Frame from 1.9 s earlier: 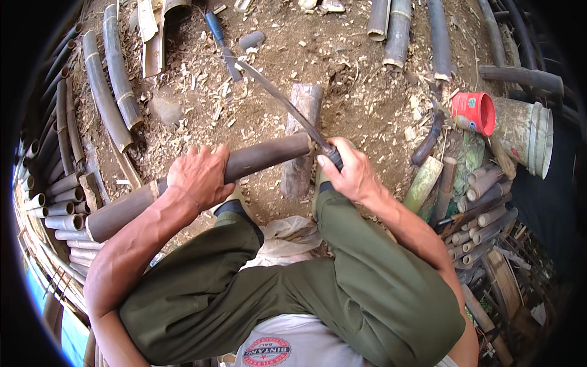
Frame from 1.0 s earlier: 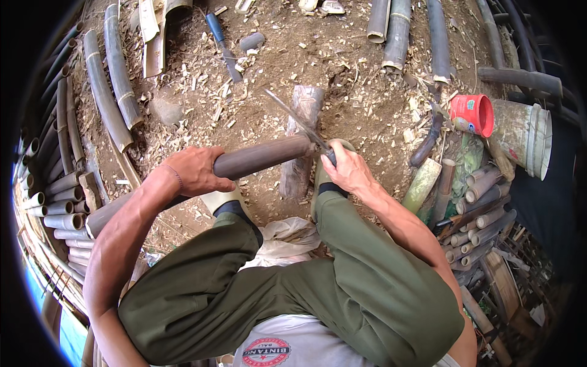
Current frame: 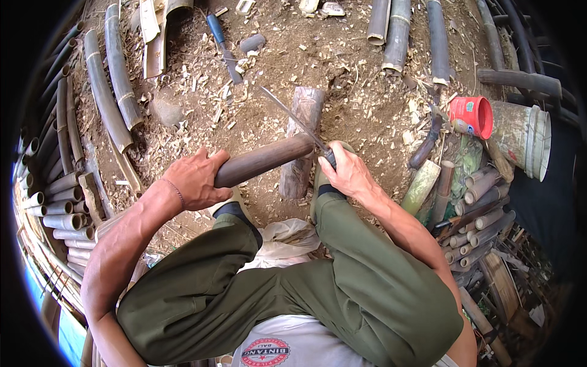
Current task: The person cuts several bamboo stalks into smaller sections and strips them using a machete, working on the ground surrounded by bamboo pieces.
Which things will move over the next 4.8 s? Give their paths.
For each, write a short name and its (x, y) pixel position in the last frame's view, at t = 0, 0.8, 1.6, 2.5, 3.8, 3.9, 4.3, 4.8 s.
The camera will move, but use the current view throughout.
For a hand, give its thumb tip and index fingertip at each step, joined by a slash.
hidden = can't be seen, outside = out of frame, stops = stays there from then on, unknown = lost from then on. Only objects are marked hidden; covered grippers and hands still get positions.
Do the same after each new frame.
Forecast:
machete with dark handle: (301, 125) (303, 125) (307, 124) (307, 124) (323, 123) (321, 124) (313, 115) (312, 119)
dark brown bamboo section: (205, 179) (205, 180) (200, 156) outside stops
tan and brown bamboo section: (73, 119) (73, 119) (73, 119) (73, 119) (69, 117) (68, 124) (105, 174) (114, 180)
dark purplish bamboo section: (62, 126) (62, 126) (62, 126) (62, 126) (61, 122) (60, 130) (98, 180) (103, 190)
left hand: (229, 194)/(220, 161) (220, 191)/(213, 165) (219, 169)/(229, 148) (134, 134)/(120, 139) (79, 148)/(80, 155) (79, 154)/(81, 159) (130, 216)/(135, 217) (141, 185)/(128, 191)
right hand: (321, 158)/(329, 149) (325, 160)/(331, 149) (296, 203)/(298, 150) (367, 98)/(372, 75) (364, 164)/(364, 142) (363, 164)/(363, 142) (357, 158)/(356, 138) (353, 155)/(354, 136)

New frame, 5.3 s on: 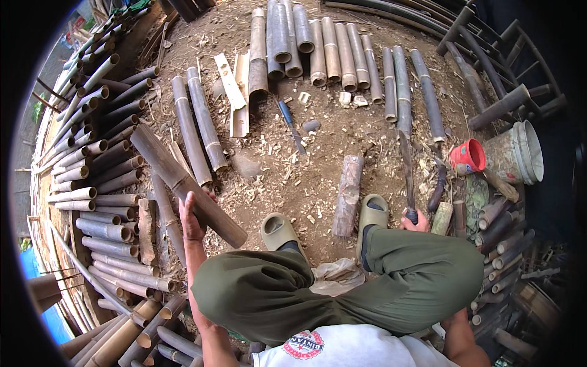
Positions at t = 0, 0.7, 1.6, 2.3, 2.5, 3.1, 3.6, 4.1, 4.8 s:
machete with dark handle: (409, 182) (362, 184) (340, 194) (334, 166) (337, 191) (339, 186) (328, 175) (334, 174) (335, 188)
tan and brown bamboo section: (187, 186) (266, 220) (282, 209) (287, 205) stops
left hand: (189, 193)/(196, 186) (271, 232)/(260, 209) (292, 226)/(273, 215) (293, 228)/(269, 216) (295, 225)/(273, 211) (295, 236)/(276, 214) (293, 236)/(271, 219) (285, 237)/(274, 213) (288, 236)/(274, 218)
right hand: (401, 218)/(403, 213) (377, 197)/(379, 188) (360, 223)/(363, 211) (355, 213)/(358, 201) (355, 219)/(359, 212) (355, 214)/(358, 207) (348, 209)/(352, 200) (352, 212)/(356, 200) (352, 213)/(356, 209)

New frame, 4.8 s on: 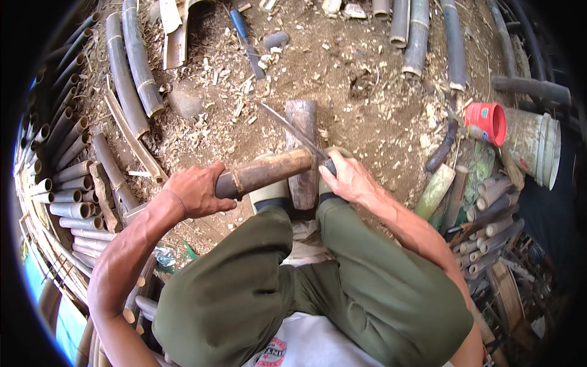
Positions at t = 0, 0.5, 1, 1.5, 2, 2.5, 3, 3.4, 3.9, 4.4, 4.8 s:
machete with dark handle: (298, 136) (290, 124) (296, 129) (279, 120) (291, 130) (280, 130) (282, 118) (288, 124) (287, 116) (293, 105) (294, 104)
left hand: (232, 206)/(215, 179) (222, 204)/(214, 174) (219, 209)/(214, 176) (214, 208)/(208, 181) (210, 201)/(208, 168) (219, 215)/(206, 186) (213, 206)/(203, 180) (209, 208)/(204, 179) (211, 215)/(200, 189) (209, 207)/(197, 185) (202, 209)/(198, 178)
right hand: (323, 167)/(329, 159) (318, 170)/(326, 156) (323, 166)/(330, 154) (313, 178)/(320, 156) (316, 179)/(323, 160) (315, 175)/(323, 156) (315, 182)/(322, 161) (317, 177)/(324, 157) (320, 173)/(328, 156) stops

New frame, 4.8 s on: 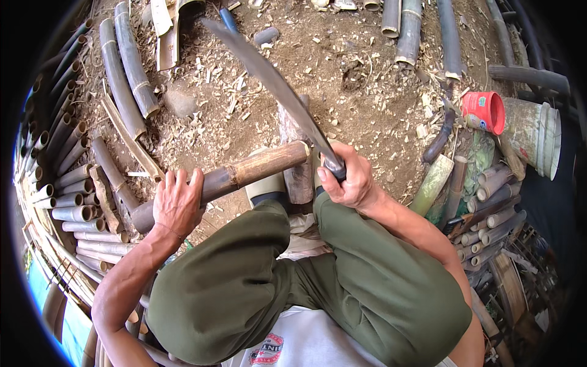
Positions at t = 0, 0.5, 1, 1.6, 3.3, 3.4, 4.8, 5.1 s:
machete with dark handle: (287, 96) (300, 131) (391, 126) (398, 103) (338, 97) (339, 83) (299, 138) (279, 131)
tan and brown bamboo section: (220, 182) (220, 181) (245, 153) (250, 66) (300, 118) (300, 111) (220, 176) (218, 174)
left hand: (200, 203)/(195, 173) (204, 203)/(198, 174) (250, 175)/(240, 142) (239, 122)/(182, 17) (279, 170)/(248, 111) (273, 166)/(239, 106) (223, 193)/(204, 174) (223, 191)/(192, 179)
right hand: (317, 166)/(326, 150) (324, 162)/(329, 152) (383, 166)/(381, 164) (383, 162)/(389, 148) (346, 139)/(356, 131) (349, 141)/(358, 133) (327, 173)/(332, 154) (313, 172)/(319, 151)

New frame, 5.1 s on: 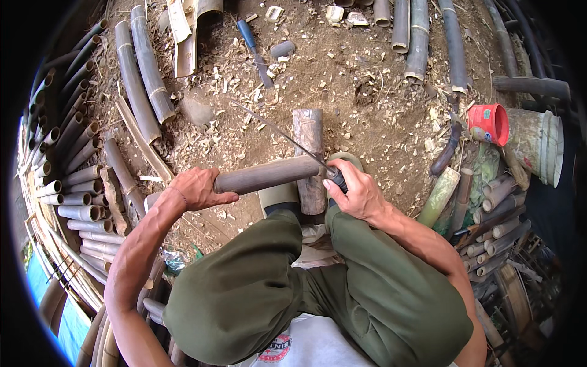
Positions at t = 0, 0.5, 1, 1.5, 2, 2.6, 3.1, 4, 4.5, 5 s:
machete with dark handle: (295, 143) (284, 131) (308, 148) (306, 146) (312, 149) (298, 126) (297, 112) (291, 122) (306, 137) (289, 122)
tan and brown bamboo section: (233, 183) (230, 186) (232, 183) (232, 189) (234, 195) (229, 187) (229, 188) (232, 187) (231, 189) (233, 196)
left hand: (238, 199)/(207, 186) (241, 199)/(206, 188) (242, 202)/(207, 189) (237, 211)/(212, 186) (234, 220)/(213, 188) (226, 208)/(208, 184) (219, 207)/(209, 177) (214, 212)/(206, 186) (212, 202)/(208, 177) (223, 223)/(215, 189)

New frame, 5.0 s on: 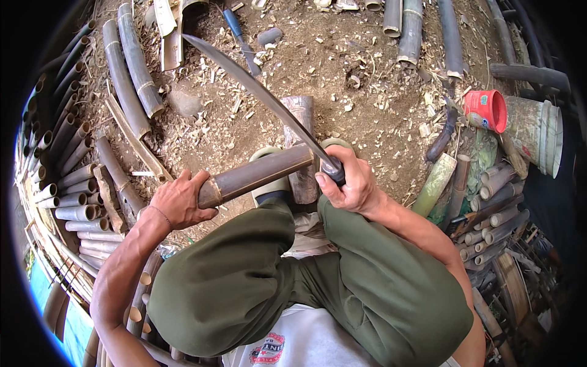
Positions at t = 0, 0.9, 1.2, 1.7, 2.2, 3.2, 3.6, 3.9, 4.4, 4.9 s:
machete with dark handle: (277, 107) (297, 137) (287, 118) (282, 106) (317, 142) (382, 111) (394, 97) (365, 85) (305, 148) (328, 114)
tan and brown bamboo section: (224, 185) (225, 183) (227, 186) (226, 184) (226, 177) (232, 144) (248, 106) (332, 135) (327, 139) (328, 139)
left hand: (214, 213)/(205, 179) (203, 205)/(204, 169) (209, 215)/(205, 176) (208, 209)/(205, 175) (205, 190)/(208, 164) (236, 147)/(233, 153) (269, 148)/(270, 128) (322, 144)/(328, 143) (304, 143)/(322, 166) (305, 142)/(325, 166)
right hand: (319, 173)/(326, 151) (324, 165)/(332, 154) (318, 165)/(326, 149) (322, 167)/(329, 151) (322, 164)/(331, 148) (378, 155)/(379, 152) (389, 141)/(396, 136) (374, 132)/(382, 130) (355, 150)/(364, 152) (358, 149)/(365, 147)

